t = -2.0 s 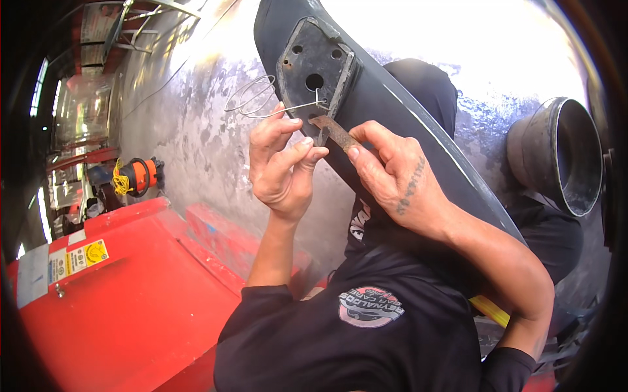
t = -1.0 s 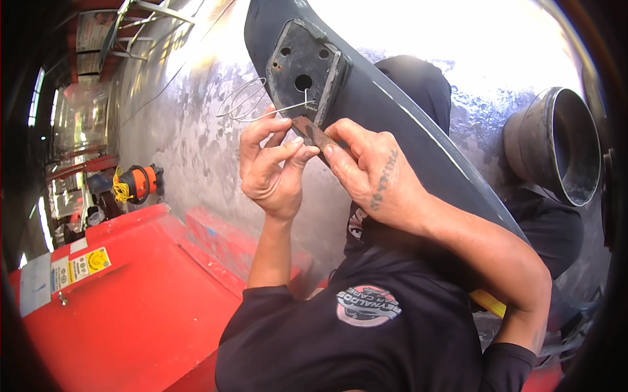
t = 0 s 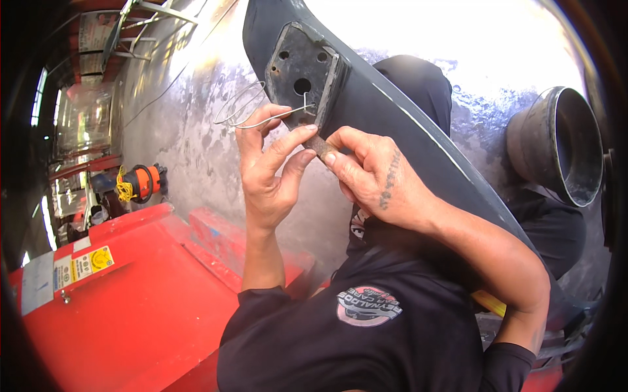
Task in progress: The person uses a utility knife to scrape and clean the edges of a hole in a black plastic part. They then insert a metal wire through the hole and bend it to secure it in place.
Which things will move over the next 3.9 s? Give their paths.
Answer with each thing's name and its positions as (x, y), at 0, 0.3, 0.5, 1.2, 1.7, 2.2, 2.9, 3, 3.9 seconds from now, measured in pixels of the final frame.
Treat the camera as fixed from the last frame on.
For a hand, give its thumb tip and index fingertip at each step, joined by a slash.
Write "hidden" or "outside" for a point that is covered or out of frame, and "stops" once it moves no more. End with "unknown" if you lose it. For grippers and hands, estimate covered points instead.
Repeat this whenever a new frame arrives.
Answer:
black plastic car spoiler: (402, 129) (412, 126) (414, 123) (415, 128) (421, 129) (392, 113) (376, 105) stops
rusty utility knife blade: (316, 143) (332, 123) (331, 124) (335, 127) (328, 130) (343, 127) (339, 118) (347, 122) (349, 116)
looped metal wire: (253, 112) (257, 100) (259, 83) (269, 73) (312, 78) (298, 133) (297, 146) (297, 145) (303, 148)
left hand: (316, 152)/(310, 126) (313, 144)/(308, 143) (314, 140)/(307, 140) (311, 140)/(309, 139) (301, 42)/(292, 21) (295, 49)/(296, 22) (284, 65)/(286, 38) (285, 64)/(288, 37) (286, 63)/(292, 35)
right hand: (332, 158)/(333, 157) (350, 143)/(345, 147) (348, 144)/(344, 144) (349, 147)/(346, 147) (348, 149)/(345, 133) (389, 153)/(373, 131) (385, 148)/(368, 126) (389, 149)/(372, 127) (374, 136)/(371, 128)

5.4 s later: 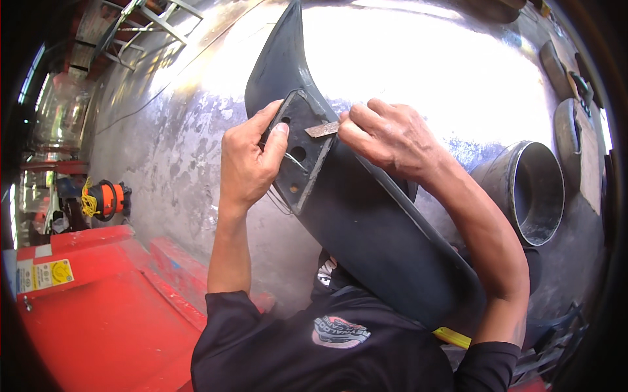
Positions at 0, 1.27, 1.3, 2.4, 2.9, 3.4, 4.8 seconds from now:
rusty utility knife blade: (324, 129) (313, 122) (313, 123) (328, 103) (311, 101) (378, 64) (413, 86)
looped metal wire: (285, 181) (287, 162) (286, 162) (295, 161) (291, 163) (293, 165) (278, 190)
left hand: (282, 124)/(285, 102) (280, 126)/(282, 104) (279, 127)/(282, 105) (283, 125)/(289, 102) (281, 126)/(286, 103) (280, 131)/(285, 109) (279, 130)/(305, 87)
right hand: (355, 134)/(351, 125) (348, 125)/(344, 119) (346, 126)/(340, 119) (356, 109)/(351, 103) (340, 104)/(337, 99) (385, 66)/(376, 62) (415, 84)/(411, 86)

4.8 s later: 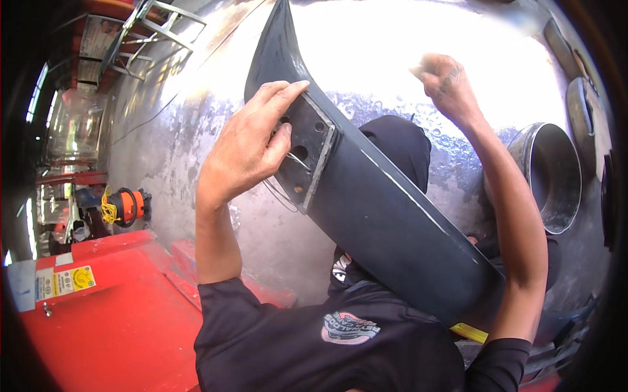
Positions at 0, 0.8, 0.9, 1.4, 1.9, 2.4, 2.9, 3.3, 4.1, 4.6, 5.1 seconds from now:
black plastic car spoiler: (378, 201) (359, 214) (358, 213) (364, 213) (366, 227) (376, 232) (380, 239) (379, 241) (372, 238) (376, 239) (382, 255)
rusty utility knife blade: (416, 72) (382, 134) (380, 133) (377, 138) (375, 136) (362, 141) (352, 148) (333, 158) (329, 156) (327, 155) (319, 181)
looped metal wire: (283, 186) (267, 158) (267, 160) (259, 149) (268, 181) (261, 148) (278, 150) (266, 145) (263, 143) stops
left hand: (279, 127)/(301, 82) (306, 85)/(308, 82) (306, 86)/(308, 82) (259, 70)/(262, 81) (299, 74)/(302, 68) (313, 189)/(310, 178) (307, 184)/(305, 178) (308, 194)/(310, 179) (314, 206)/(304, 193) (315, 206)/(305, 196) (314, 204)/(300, 197)
right hand: (417, 69)/(414, 72) (365, 148)/(352, 141) (365, 148)/(351, 141) (363, 151)/(348, 146) (362, 150)/(350, 151) (353, 153)/(343, 152) (356, 172)/(351, 160) (348, 170)/(342, 164) (343, 168)/(348, 174) (339, 170)/(349, 178) (332, 191)/(344, 198)

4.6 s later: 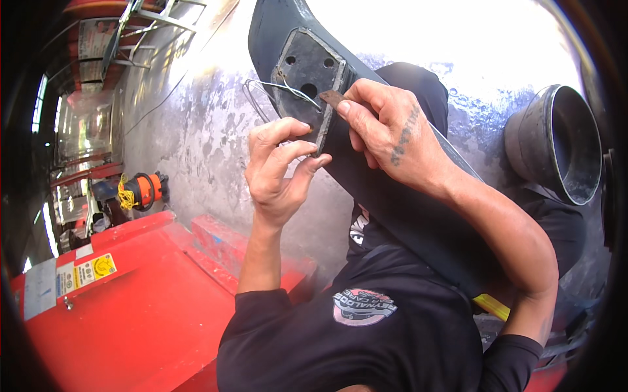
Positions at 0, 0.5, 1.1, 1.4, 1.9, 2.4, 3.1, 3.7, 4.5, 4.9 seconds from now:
black plastic car spoiler: (392, 191) (400, 209) (400, 207) (400, 206) (400, 206) (401, 207) (407, 216) (405, 211) (410, 215) (410, 216)
rusty utility knife blade: (332, 98) (326, 127) (330, 112) (331, 114) (330, 115) (334, 120) (330, 144) (328, 127) (331, 130) (335, 133)
left hand: (325, 157)/(311, 145) (323, 155)/(306, 146) (327, 154)/(309, 148) (328, 156)/(309, 150) (327, 156)/(310, 151) (328, 156)/(310, 150) (330, 154)/(312, 150) (329, 144)/(315, 146) stops
right hand: (346, 112)/(358, 122) (340, 136)/(355, 145) (344, 124)/(354, 127) (346, 125)/(361, 134) (342, 126)/(356, 134) (343, 125)/(356, 141) (363, 157)/(348, 137) (362, 143)/(351, 125) (364, 153)/(351, 134) (366, 148)/(355, 131)

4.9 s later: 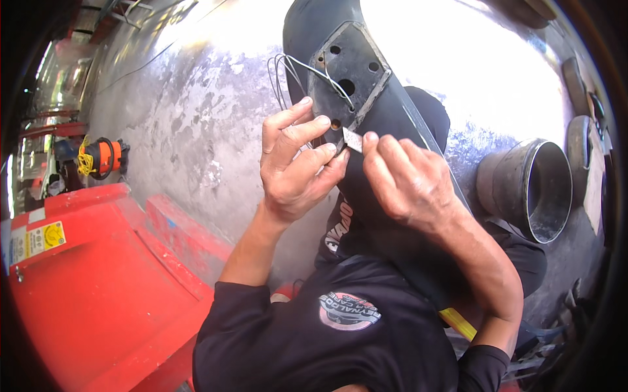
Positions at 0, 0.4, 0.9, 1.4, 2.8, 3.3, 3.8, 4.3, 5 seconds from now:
black plastic car spoiler: (410, 233) (408, 225) (402, 202) (402, 203) (402, 180) (399, 181) (412, 196) (405, 185) (403, 181)
rusty utility knife blade: (353, 140) (358, 125) (383, 95) (354, 133) (447, 157) (441, 148) (403, 107) (395, 79) (374, 62)
looped metal wire: (287, 65) (289, 60) (292, 60) (292, 65) (305, 77) (340, 81) (287, 71) (305, 56) (337, 74)
left hand: (340, 151)/(331, 148) (341, 148)/(332, 147) (343, 149)/(334, 150) (339, 149)/(331, 147) (300, 62)/(294, 55) (330, 69)/(341, 55) (346, 78)/(338, 64) (319, 62)/(321, 64) (317, 75)/(326, 67)
right hand: (379, 162)/(376, 144) (384, 154)/(379, 132) (410, 117)/(402, 98) (377, 130)/(361, 116) (439, 157)/(430, 148) (420, 153)/(410, 135) (379, 108)/(366, 86) (366, 82)/(363, 93) (352, 82)/(351, 87)

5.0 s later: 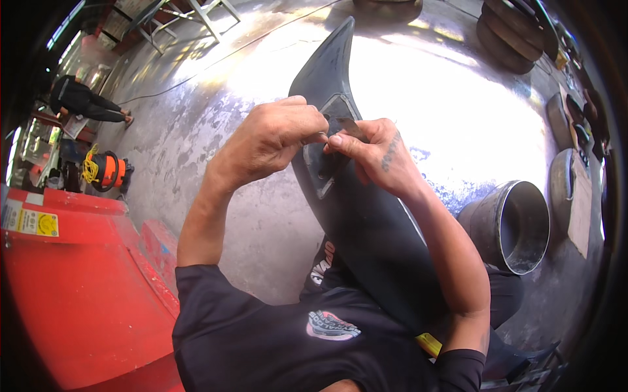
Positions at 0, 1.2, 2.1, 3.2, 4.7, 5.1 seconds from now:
black plastic car spoiler: (368, 216) (360, 221) (358, 213) (372, 213) (395, 274) (455, 305)
rusty utility knife blade: (352, 128) (339, 146) (365, 134) (370, 115) (475, 229) hidden
looped metal wire: (325, 137) (330, 125) (294, 108) (286, 123) (244, 144) (229, 111)
left hand: (311, 137)/(317, 132) (310, 122)/(318, 118) (322, 145)/(326, 127) (336, 149)/(338, 146) (283, 135)/(287, 130) (248, 103)/(252, 104)
right hand: (335, 143)/(335, 146) (326, 148)/(324, 135) (330, 132)/(329, 137) (346, 125)/(351, 126) (474, 232)/(478, 211) (534, 361)/(534, 351)

